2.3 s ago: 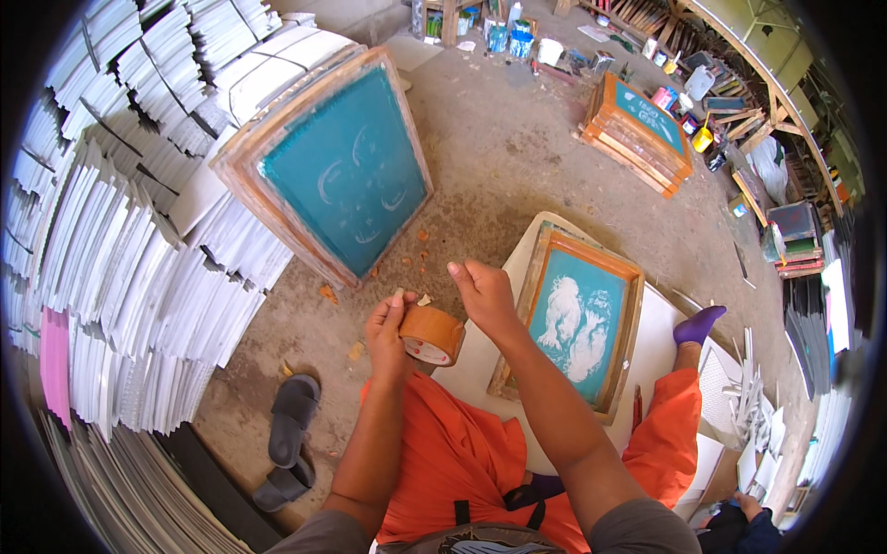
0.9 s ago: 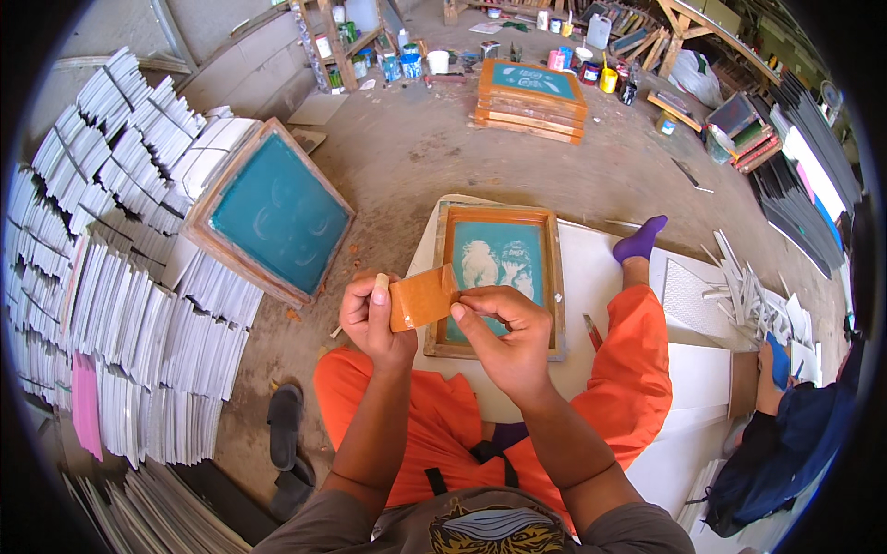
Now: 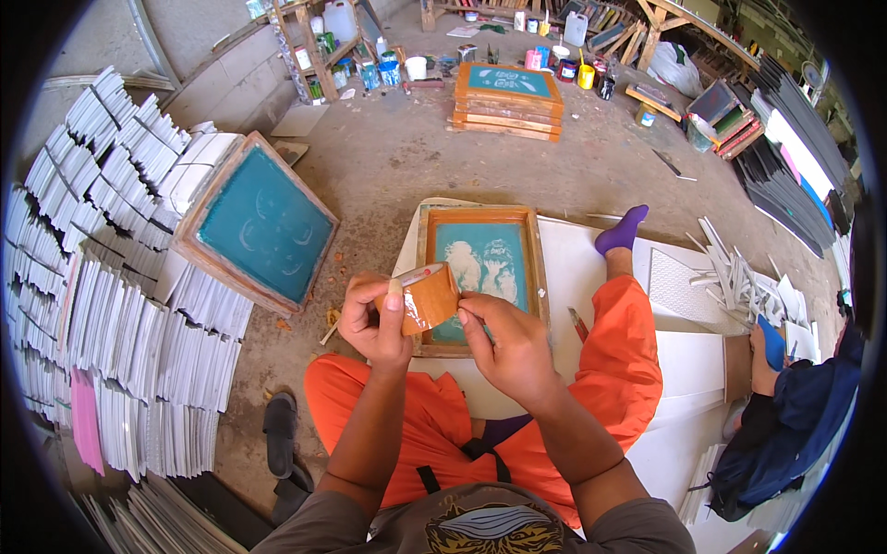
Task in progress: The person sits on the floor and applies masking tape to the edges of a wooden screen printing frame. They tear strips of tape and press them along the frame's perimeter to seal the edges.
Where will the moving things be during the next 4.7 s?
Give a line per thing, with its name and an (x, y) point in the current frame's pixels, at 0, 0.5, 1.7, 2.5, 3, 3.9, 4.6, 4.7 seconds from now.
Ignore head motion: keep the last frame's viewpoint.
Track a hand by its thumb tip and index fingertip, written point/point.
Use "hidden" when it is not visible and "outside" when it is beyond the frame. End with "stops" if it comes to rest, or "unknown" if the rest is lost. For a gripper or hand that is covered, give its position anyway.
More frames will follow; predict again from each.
roll of brown tape: (427, 298) (435, 301) (447, 307) (431, 310) (400, 312) (415, 314) (433, 312) (433, 314)
left hand: (397, 290)/(393, 288) (401, 293)/(405, 292) (406, 290)/(416, 294) (392, 294)/(404, 299) (358, 301)/(371, 302) (384, 303)/(390, 305) (396, 300)/(405, 303) (394, 299)/(405, 302)
right hand: (465, 317)/(467, 304) (474, 321)/(480, 313) (482, 301)/(484, 306) (460, 305)/(460, 301) (430, 302)/(432, 304) (433, 301)/(443, 291) (461, 292)/(465, 297) (462, 291)/(465, 299)

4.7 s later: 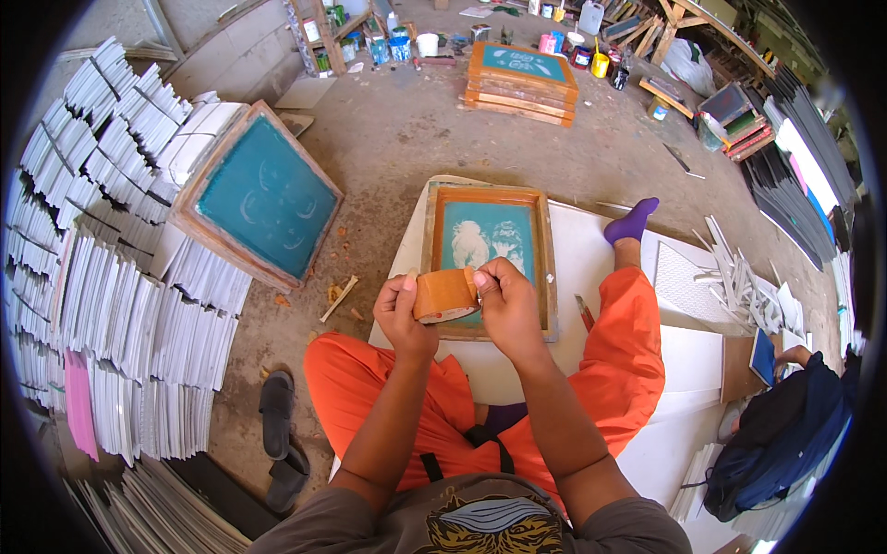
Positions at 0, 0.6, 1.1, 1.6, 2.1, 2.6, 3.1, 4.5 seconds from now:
roll of brown tape: (445, 295) (426, 295) (438, 294) (446, 300) (447, 314) (492, 299) (446, 302) (487, 223)
left hand: (404, 278)/(416, 282) (376, 288)/(401, 277) (447, 293)/(450, 296) (440, 314)/(447, 306) (427, 326)/(438, 322) (506, 318)/(486, 290) (445, 287)/(439, 283) (388, 254)/(392, 262)
right hand: (477, 273)/(479, 281) (499, 267)/(491, 281) (499, 269)/(492, 283) (539, 260)/(533, 276) (525, 271)/(522, 285) (495, 274)/(494, 285) (449, 276)/(448, 286) (393, 243)/(391, 253)

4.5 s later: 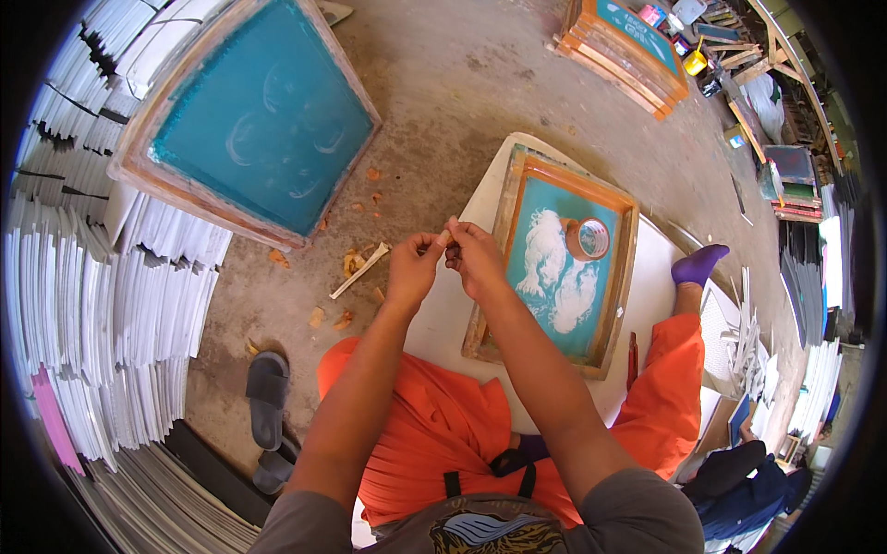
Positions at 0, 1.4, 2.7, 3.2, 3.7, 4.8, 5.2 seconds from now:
roll of brown tape: (588, 238) (592, 262) (636, 390) (625, 369) (641, 363) (637, 371) (637, 372)
long strip of brown tape: hidden hidden (591, 352) (570, 345) (565, 342) (561, 352) (552, 353)
left hand: (446, 236)/(445, 243) (525, 278)/(509, 249) (574, 332)/(566, 329) (536, 324)/(530, 325) (512, 320)/(504, 314) (489, 324)/(480, 322) (474, 327)/(466, 327)
right hand: (453, 218)/(446, 230) (583, 276)/(590, 271) (609, 393)/(634, 358) (604, 374)/(613, 341) (614, 373)/(632, 343) (620, 380)/(631, 353) (616, 385)/(626, 355)

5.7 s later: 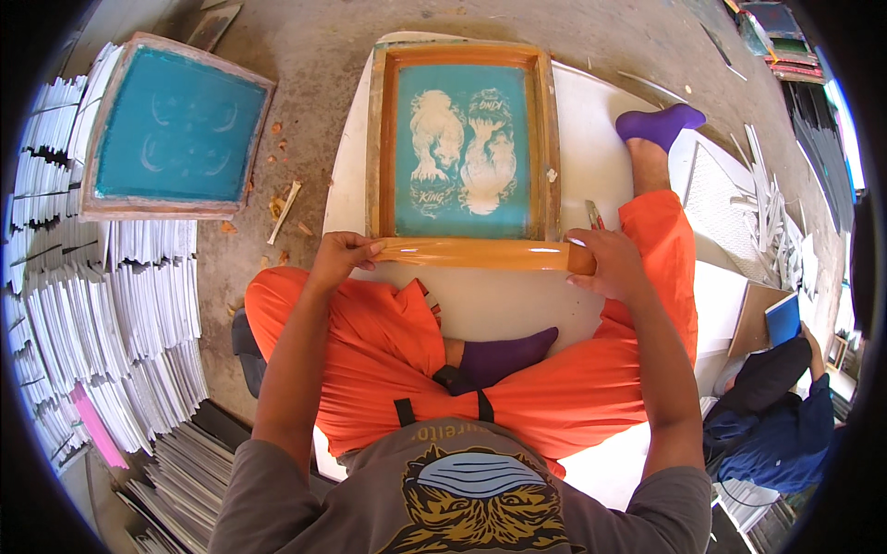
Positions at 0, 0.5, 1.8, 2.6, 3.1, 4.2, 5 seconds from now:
red utility knife: (595, 217) (595, 217) (595, 217) (595, 217) (595, 217) (597, 227) (560, 266)
right hand: (572, 279)/(574, 240) (574, 276)/(572, 246) (569, 270)/(563, 250) (572, 267)/(566, 251) (572, 266)/(563, 247) (600, 218)/(611, 212) (557, 263)/(568, 235)

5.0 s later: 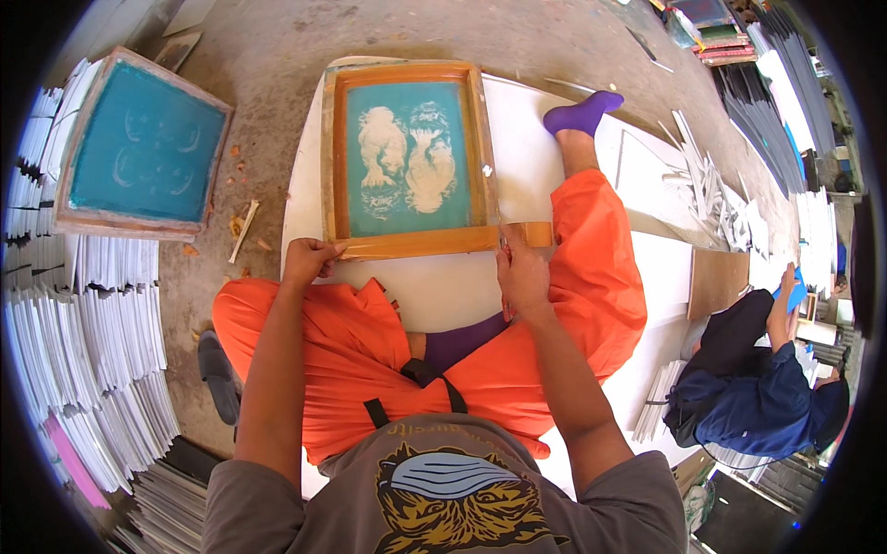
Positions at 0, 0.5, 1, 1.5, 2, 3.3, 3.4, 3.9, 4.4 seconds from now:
roll of brown tape: (531, 234) (531, 234) (531, 234) (531, 234) (531, 234) (531, 234) (531, 234) (522, 236) (534, 170)
red utility knife: (504, 249) (500, 240) (500, 239) (498, 238) (499, 237) (534, 174) stops
long strip of brown tape: (420, 242) (419, 242) (418, 242) (418, 243) (418, 242) (417, 244) (417, 244) (421, 227) (351, 216)
left hand: (342, 243)/(333, 256) (341, 243)/(334, 256) (341, 244)/(333, 256) (340, 244)/(334, 255) (342, 243)/(335, 254) (334, 240)/(326, 252) (333, 238)/(325, 251) (336, 211)/(325, 220) (361, 188)/(344, 196)
right hand: (502, 249)/(508, 222) (498, 248)/(499, 230) (498, 246)/(500, 229) (500, 242)/(498, 228) (502, 246)/(498, 231) (529, 156)/(528, 140) (524, 162)/(525, 149) (514, 248)/(520, 225) (527, 183)/(530, 167)

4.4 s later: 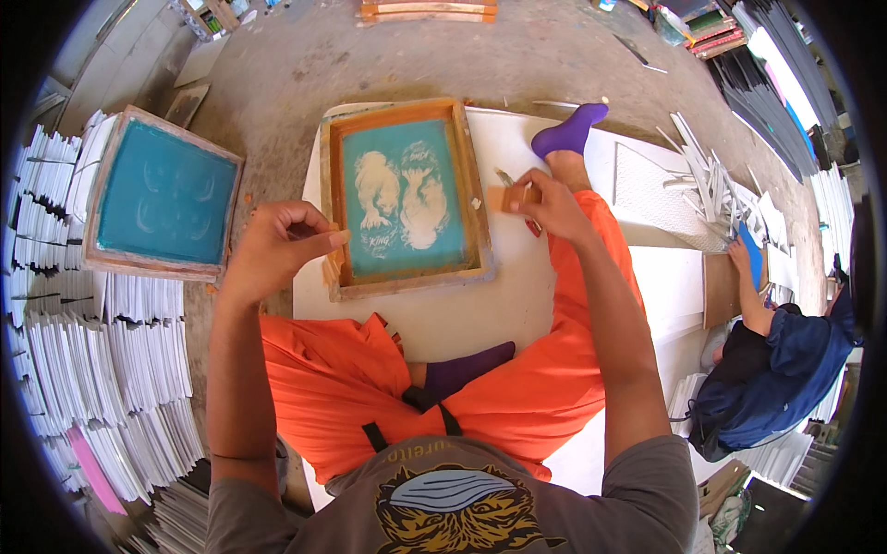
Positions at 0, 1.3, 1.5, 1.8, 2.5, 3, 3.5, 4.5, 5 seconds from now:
roll of brown tape: (520, 198) (530, 178) stops
long strip of brown tape: (334, 259) (375, 272) (388, 260) (406, 252) (408, 256) (410, 264) (409, 249) (415, 277) (412, 273)
left hand: (340, 234)/(328, 241) (279, 234)/(273, 235) (291, 246)/(287, 246) (319, 252)/(316, 256) (332, 260)/(325, 260) (336, 271)/(334, 270) (326, 264)/(336, 255) (334, 295)/(348, 286) (335, 292)/(349, 278)
right hand: (517, 211)/(521, 195) (456, 294)/(455, 290) (486, 267)/(485, 262) (498, 241)/(496, 236) (487, 242)/(494, 233) (491, 258)/(491, 255) (490, 239)/(488, 234) (489, 268)/(483, 264) (486, 263)/(481, 259)

